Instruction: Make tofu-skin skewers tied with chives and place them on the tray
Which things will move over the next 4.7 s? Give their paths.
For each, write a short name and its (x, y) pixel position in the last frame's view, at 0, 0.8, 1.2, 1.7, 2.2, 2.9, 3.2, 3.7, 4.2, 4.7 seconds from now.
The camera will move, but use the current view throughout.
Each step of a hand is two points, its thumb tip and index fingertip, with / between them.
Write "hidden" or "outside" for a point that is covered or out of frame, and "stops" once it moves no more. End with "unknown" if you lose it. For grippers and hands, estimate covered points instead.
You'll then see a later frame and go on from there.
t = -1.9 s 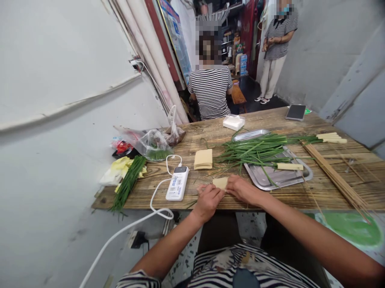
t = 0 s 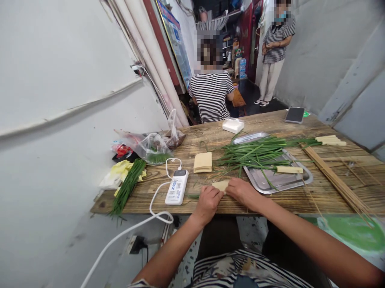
tofu skin roll with chives: (289, 170) (289, 170) (289, 170) (289, 170) (289, 170) (289, 170) (289, 170) (289, 170) (300, 169) (247, 207)
bamboo skewer: (310, 195) (310, 195) (310, 195) (310, 195) (310, 195) (310, 195) (310, 195) (310, 195) (318, 187) (259, 213)
left hand: (223, 196)/(224, 194) (220, 193)/(223, 192) (220, 192)/(223, 189) (232, 206)/(225, 187) (234, 206)/(225, 185) (230, 200)/(222, 182) (226, 195)/(222, 180) (218, 187)/(222, 181) (218, 182)/(222, 181) (219, 181)/(223, 180)
right hand: (226, 192)/(230, 195) (227, 191)/(229, 193) (229, 192)/(227, 190) (228, 192)/(227, 189) (233, 201)/(223, 187) (231, 193)/(222, 182) (247, 187)/(235, 174) (353, 204)/(349, 204) (320, 187)/(315, 183) (276, 232)/(266, 220)

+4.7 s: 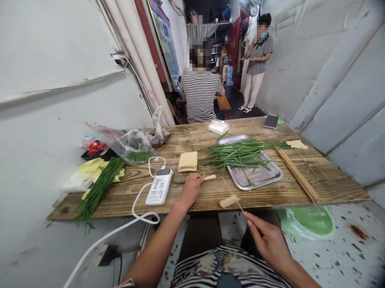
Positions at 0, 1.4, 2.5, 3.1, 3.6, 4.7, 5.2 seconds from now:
tofu skin roll with chives: (229, 202) (215, 199) (214, 199) (213, 196) (210, 189) (211, 182) (212, 182)
bamboo skewer: (239, 206) (225, 203) (221, 198) (220, 196) (217, 190) (215, 184) (217, 184)
left hand: (203, 179)/(207, 178) (206, 179)/(210, 177) (206, 178)/(212, 178) (206, 178)/(212, 178) (205, 177)/(212, 178) (214, 184)/(214, 176) (213, 182)/(215, 178)
right hand: (252, 222)/(244, 212) (231, 214)/(226, 212) (228, 216)/(221, 204) (228, 215)/(222, 203) (224, 206)/(219, 196) (220, 192)/(216, 183) (222, 195)/(218, 186)

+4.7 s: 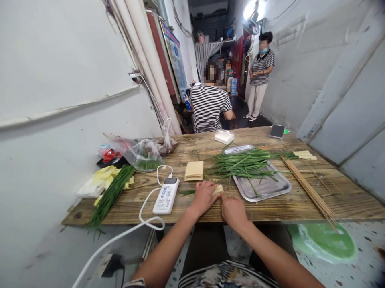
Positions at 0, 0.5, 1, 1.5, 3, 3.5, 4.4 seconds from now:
tofu skin wrap with chives: (217, 188) (218, 189) (220, 188) (235, 185) (298, 174) stops
tofu skin roll with chives: (217, 192) (218, 192) (220, 191) (238, 190) (300, 178) stops
bamboo skewer: (221, 194) (223, 195) (225, 197) (250, 197) (321, 193) stops
square tofu skin sheet: (195, 169) (195, 169) (195, 169) (195, 169) (195, 169) (194, 167) (202, 183)
left hand: (220, 194)/(220, 186) (219, 192)/(221, 189) (219, 192)/(221, 188) (214, 197)/(215, 187) (204, 189)/(208, 184) (191, 176)/(194, 171) (200, 187)/(204, 184)
right hand: (226, 203)/(222, 194) (228, 207)/(223, 196) (233, 216)/(227, 203) (257, 217)/(251, 200) (257, 168)/(257, 170) (200, 172)/(198, 173) (215, 186)/(211, 187)

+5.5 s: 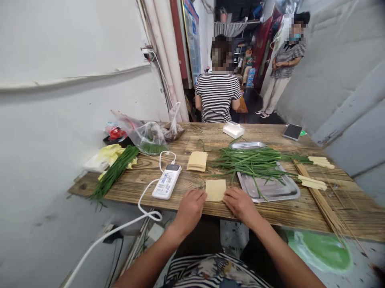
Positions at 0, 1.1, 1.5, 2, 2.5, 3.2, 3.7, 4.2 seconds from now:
square tofu skin sheet: (215, 190) (220, 191) (222, 191) (275, 208) stops
small bunch of chives: hidden hidden hidden hidden (268, 161) (239, 168) (244, 175) (244, 181)
left hand: (205, 200)/(212, 197) (219, 213)/(220, 193) (218, 214)/(220, 193) (246, 175)/(250, 163) (272, 163)/(272, 170) (258, 158)/(255, 163) (253, 156)/(256, 159) (255, 159)/(261, 159)
right hand: (224, 200)/(223, 202) (269, 158)/(269, 160) (273, 157)/(272, 160) (282, 152)/(278, 153) (279, 164)/(272, 160) (298, 155)/(289, 160) (311, 129)/(303, 140) unknown

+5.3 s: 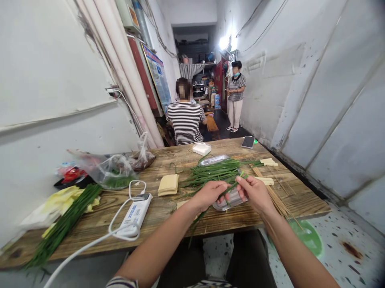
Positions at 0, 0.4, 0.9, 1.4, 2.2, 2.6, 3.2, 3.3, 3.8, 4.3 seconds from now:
small bunch of chives: (217, 199) (220, 196) (222, 196) (222, 195) (218, 205) (222, 203) (213, 202) (211, 196) (199, 192) (185, 204)
left hand: (230, 186)/(231, 194) (232, 168)/(233, 162) (230, 187)/(229, 199) (229, 190)/(227, 204) (233, 194)/(232, 206) (225, 203)/(217, 212) (209, 201)/(209, 212) (208, 198)/(208, 209) (198, 195)/(201, 203) (183, 204)/(186, 209)
right hand: (237, 177)/(239, 187) (241, 178)/(242, 188) (232, 185)/(234, 193) (232, 185)/(235, 193) (241, 189)/(235, 176) (231, 201)/(226, 202) (218, 199)/(221, 206) (215, 198)/(219, 204) (197, 191)/(199, 194) (188, 207)/(184, 203)

